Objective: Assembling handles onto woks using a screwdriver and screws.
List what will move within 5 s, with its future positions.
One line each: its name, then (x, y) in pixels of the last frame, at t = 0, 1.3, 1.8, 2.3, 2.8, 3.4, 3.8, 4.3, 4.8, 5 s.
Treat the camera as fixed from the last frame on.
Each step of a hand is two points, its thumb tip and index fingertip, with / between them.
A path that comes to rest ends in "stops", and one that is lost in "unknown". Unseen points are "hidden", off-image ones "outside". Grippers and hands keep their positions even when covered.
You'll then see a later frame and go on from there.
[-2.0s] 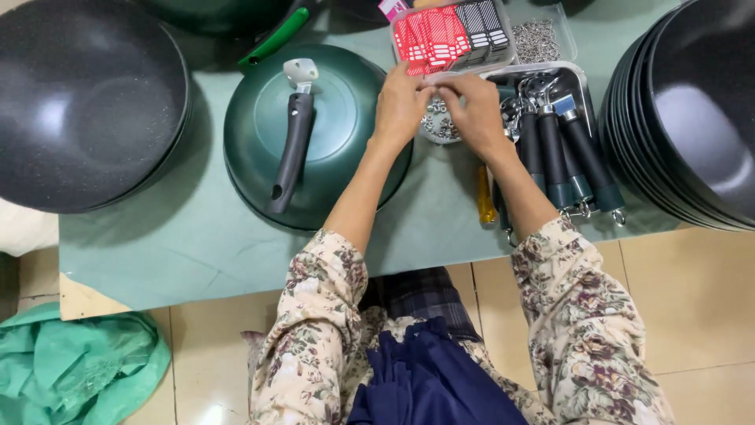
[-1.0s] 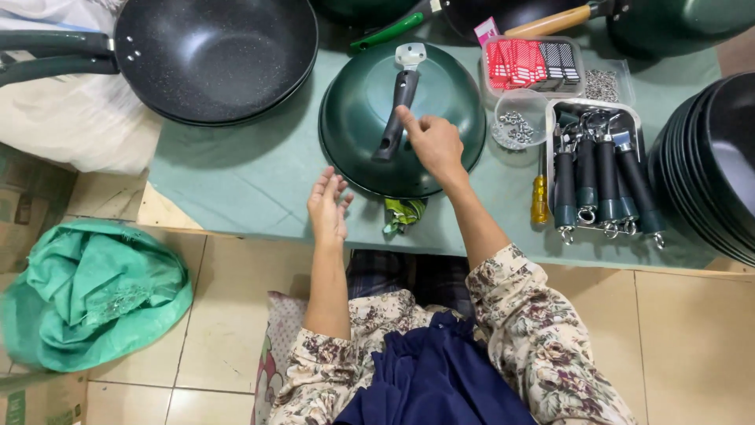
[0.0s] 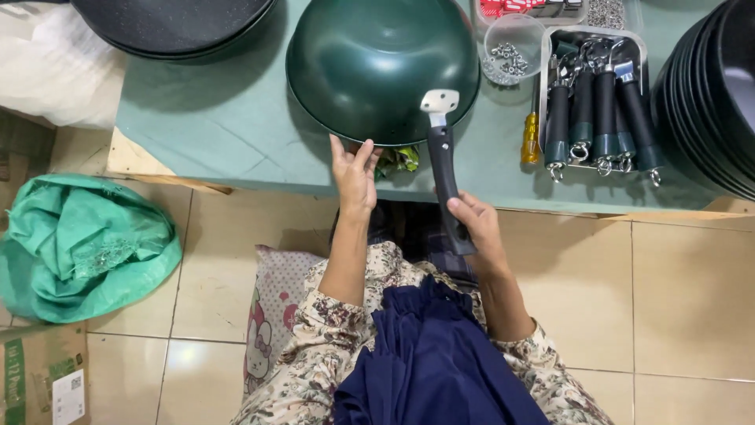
black wok handle with metal bracket: (445, 175) (414, 207) (417, 205) (416, 205) (416, 203) stops
left hand: (370, 137)/(334, 123) (391, 132)/(399, 135) (394, 133)/(398, 128) (398, 140)/(398, 132) (397, 139)/(397, 131) (398, 140)/(398, 133) (396, 140)/(397, 135) (396, 143)/(395, 137) (394, 138)/(397, 142) (396, 126)/(400, 139)
right hand: (449, 202)/(441, 195) (415, 230)/(413, 207) (418, 227)/(415, 205) (418, 227)/(414, 205) (422, 223)/(419, 201) (418, 228)/(414, 205) (419, 226)/(416, 205) (418, 226)/(414, 204) (435, 208)/(429, 186) (455, 195)/(455, 168)

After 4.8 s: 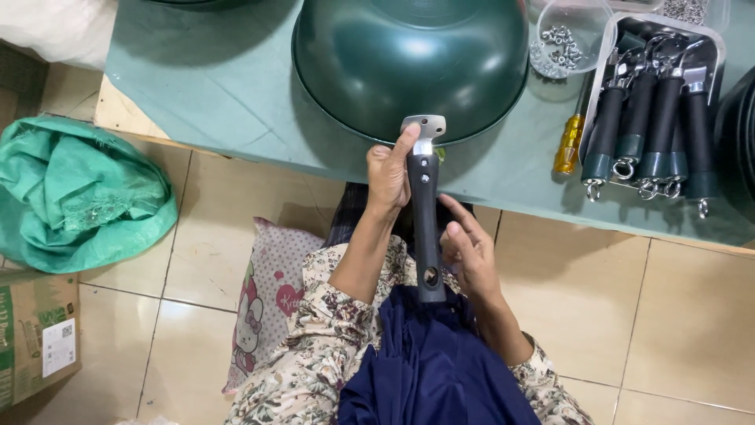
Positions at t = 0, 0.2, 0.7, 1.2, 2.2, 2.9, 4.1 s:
dark green wok: (410, 50) (411, 45) (423, 27) (430, 11) (429, 16) (418, 26) (425, 13)
black wok handle with metal bracket: (426, 210) (426, 208) (433, 195) (416, 179) (429, 184) stops
left hand: (414, 136)/(417, 140) (419, 127)/(422, 142) (425, 104)/(425, 135) (415, 84)/(405, 125) (422, 92)/(420, 114) (413, 103)/(409, 126) (412, 100)/(412, 121)
right hand: (451, 225)/(447, 196) (474, 208)/(477, 178) (484, 151)/(483, 137) (469, 123)/(469, 107) (432, 111)/(438, 83) (430, 138)/(427, 98) (579, 54)/(567, 37)

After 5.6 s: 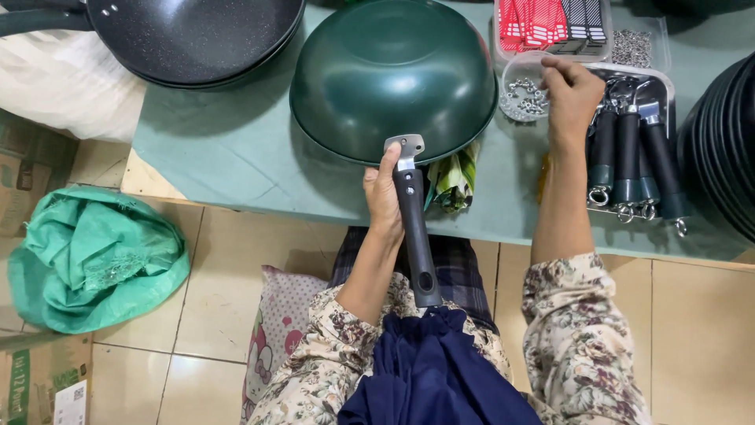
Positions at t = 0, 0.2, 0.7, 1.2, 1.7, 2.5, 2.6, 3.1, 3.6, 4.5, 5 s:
black wok handle with metal bracket: (414, 221) (419, 221) (425, 219) (428, 221) (426, 221) (428, 222) (429, 221) (424, 222) (429, 220) stops
small silver nut: (544, 64) (502, 113) (408, 145) (408, 145) (403, 146) (407, 143) (409, 142) (406, 142) (414, 141) stops
left hand: (396, 148)/(390, 153) (405, 152)/(398, 150) (406, 144)/(398, 139) (409, 153)/(405, 150) (404, 156)/(401, 153) (408, 147)/(406, 142) (407, 150)/(407, 146) (407, 150)/(406, 144) (410, 156)/(406, 151) stops
right hand: (547, 72)/(541, 60) (504, 121)/(509, 104) (416, 143)/(409, 137) (411, 144)/(412, 138) (411, 143)/(406, 140) (410, 145)/(408, 139) (409, 145)/(414, 137) (420, 144)/(401, 133) (424, 141)/(419, 140) (415, 139)/(423, 141) (412, 153)/(417, 135)

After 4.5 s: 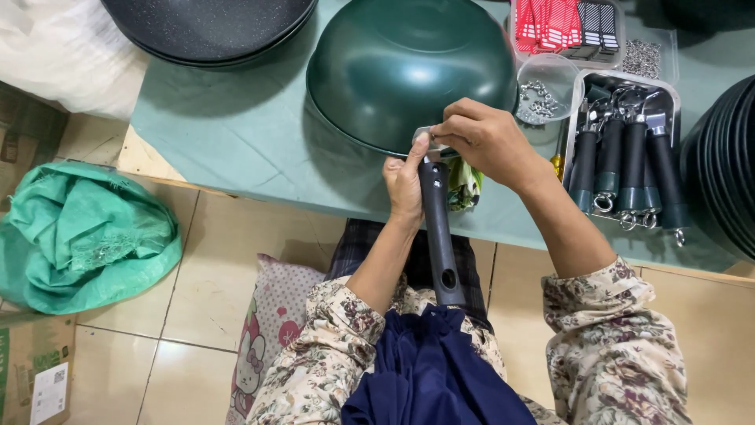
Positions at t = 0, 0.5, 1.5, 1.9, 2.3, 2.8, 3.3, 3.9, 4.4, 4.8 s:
right hand: (435, 130)/(444, 132) (431, 144)/(438, 125) (429, 141)/(443, 136) (474, 135)/(456, 147) (470, 133)/(437, 133) (471, 126)/(455, 148) (464, 129)/(446, 142) (427, 129)/(435, 136) stops

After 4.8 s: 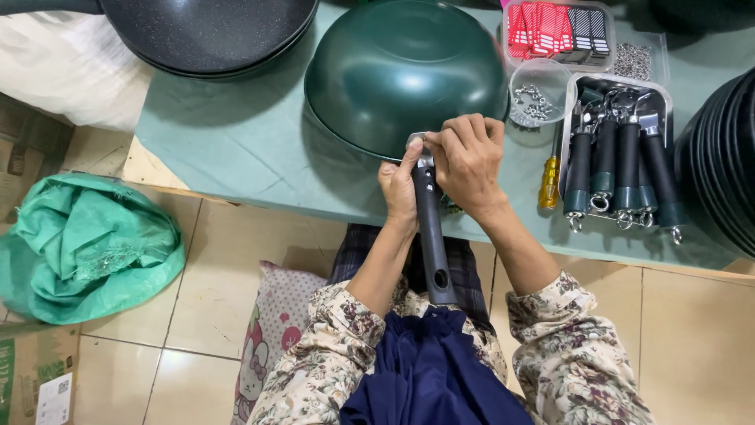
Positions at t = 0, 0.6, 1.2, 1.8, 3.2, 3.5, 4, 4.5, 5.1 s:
dark green wok: (406, 81) (404, 79) (403, 85) (401, 93) stops
black wok handle with metal bracket: (429, 218) (420, 216) (414, 221) (399, 233) (392, 203) stops
small silver nut: hidden (418, 138) (415, 150) (405, 166) hidden hidden hidden hidden hidden
left hand: (418, 147)/(412, 142) (409, 149)/(406, 151) (406, 153)/(391, 146) (403, 175)/(367, 155) (527, 84)/(523, 86) (520, 79)/(517, 76) (516, 74)/(514, 71) (535, 73)/(537, 62) (451, 183)/(445, 177)
right hand: (423, 133)/(434, 142) (453, 154)/(456, 153) (407, 199)/(415, 194) (414, 195)/(415, 188) (550, 98)/(537, 95) (544, 98)/(534, 99) (543, 92)/(542, 98) (548, 85)/(547, 92) (460, 169)/(456, 165)

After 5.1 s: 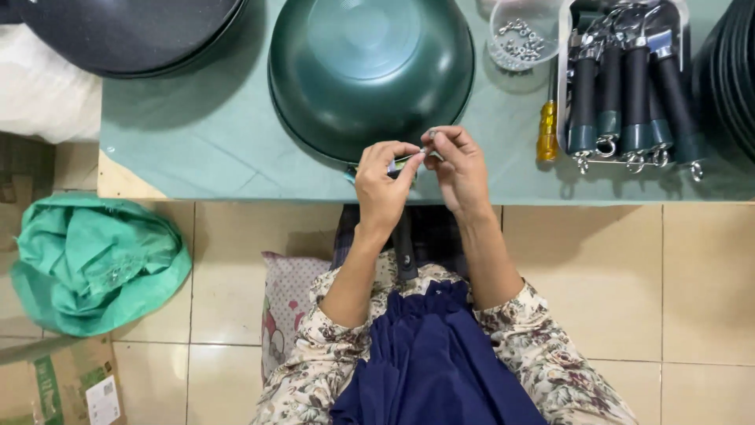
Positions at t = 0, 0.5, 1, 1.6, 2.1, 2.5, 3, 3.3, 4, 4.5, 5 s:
dark green wok: (372, 67) (372, 67) (372, 67) (372, 67) (368, 57) (365, 51) (359, 45) (358, 41) (363, 48) (363, 51) (366, 58)
black wok handle with metal bracket: (401, 224) (401, 224) (395, 212) (396, 209) (394, 208) (391, 202) (383, 197) (380, 195) (386, 197) (381, 202) (394, 204)
small silver nut: hidden (383, 147) (383, 147) (383, 147) (380, 138) (375, 126) (361, 109) (357, 102) (363, 106) (360, 115) (372, 125)
left hand: (423, 156)/(416, 151) (409, 177)/(409, 165) (399, 186)/(363, 168) (398, 187)/(356, 166) (393, 181)/(362, 161) (390, 173)/(380, 151) (382, 157)/(375, 142) (376, 154)/(372, 134) (386, 157)/(379, 133) (383, 150)/(381, 149) (395, 153)/(391, 150)
right hand: (436, 136)/(431, 133) (425, 152)/(422, 147) (426, 153)/(423, 154) (424, 155)/(421, 156) (420, 156)/(418, 156) (421, 145)/(419, 147) (405, 124)/(416, 139) (395, 121)/(408, 139) (392, 118)/(409, 141) (410, 120)/(415, 154) (433, 131)/(412, 143)

